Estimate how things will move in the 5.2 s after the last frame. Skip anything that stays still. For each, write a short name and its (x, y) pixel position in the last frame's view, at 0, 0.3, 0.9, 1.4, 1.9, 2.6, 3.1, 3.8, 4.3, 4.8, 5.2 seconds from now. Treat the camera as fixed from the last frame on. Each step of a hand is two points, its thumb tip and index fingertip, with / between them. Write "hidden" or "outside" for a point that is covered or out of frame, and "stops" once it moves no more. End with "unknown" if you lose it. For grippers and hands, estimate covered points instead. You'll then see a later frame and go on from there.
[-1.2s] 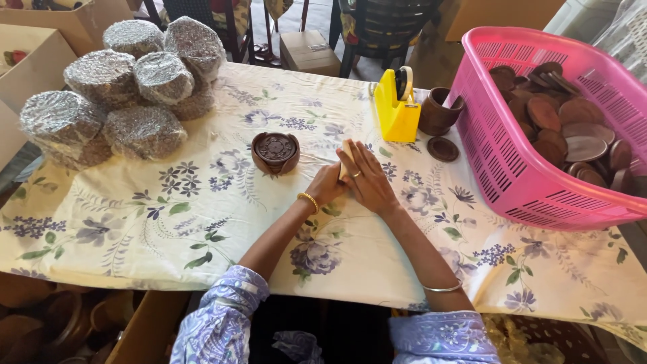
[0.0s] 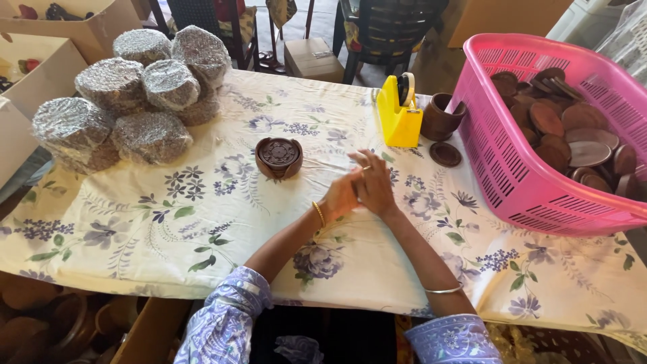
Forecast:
round brown wooden coaster: hidden hidden (354, 181) (347, 167) (357, 178) (356, 188) (350, 163) (358, 183) stops
beige sanding pad: (358, 168) hidden hidden hidden (370, 158) (361, 160) (354, 161) (364, 156) (373, 163) (372, 165) (366, 161)
left hand: (356, 170)/(375, 172) (353, 163)/(377, 164) (350, 164)/(359, 177) (328, 152)/(357, 147) (346, 158)/(365, 163) (350, 162)/(366, 180) (326, 152)/(350, 152) (357, 169)/(367, 179) (358, 171)/(367, 171) stops
right hand: (355, 171)/(349, 155) (364, 166)/(356, 158) (349, 167)/(354, 160) (354, 166)/(356, 145) (368, 158)/(365, 147) (353, 164)/(355, 158) (338, 175)/(333, 159) (359, 160)/(361, 149) (373, 157)/(375, 149) stops

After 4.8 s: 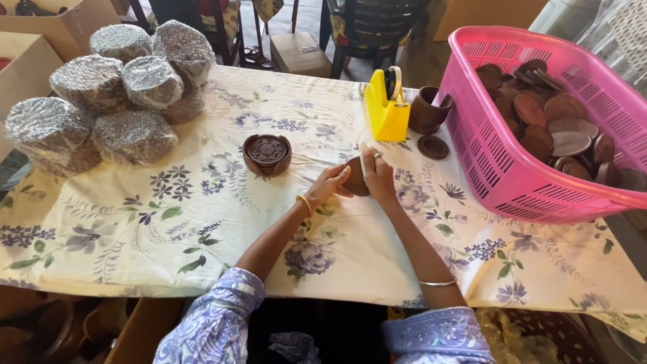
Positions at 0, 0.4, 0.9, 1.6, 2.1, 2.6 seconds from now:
round brown wooden coaster: (355, 177) (354, 177) (345, 165) (332, 172) (351, 178) (264, 148)
beige sanding pad: (367, 160) (360, 156) (357, 158) (336, 165) (379, 146) hidden
left hand: (349, 167)/(358, 168) (352, 169)/(356, 166) (338, 154)/(340, 152) (308, 155)/(342, 152) (352, 166)/(355, 166) (256, 129)/(250, 132)
right hand: (368, 151)/(368, 143) (368, 152)/(367, 145) (371, 156)/(364, 150) (339, 173)/(339, 165) (388, 146)/(384, 138) (428, 146)/(446, 140)

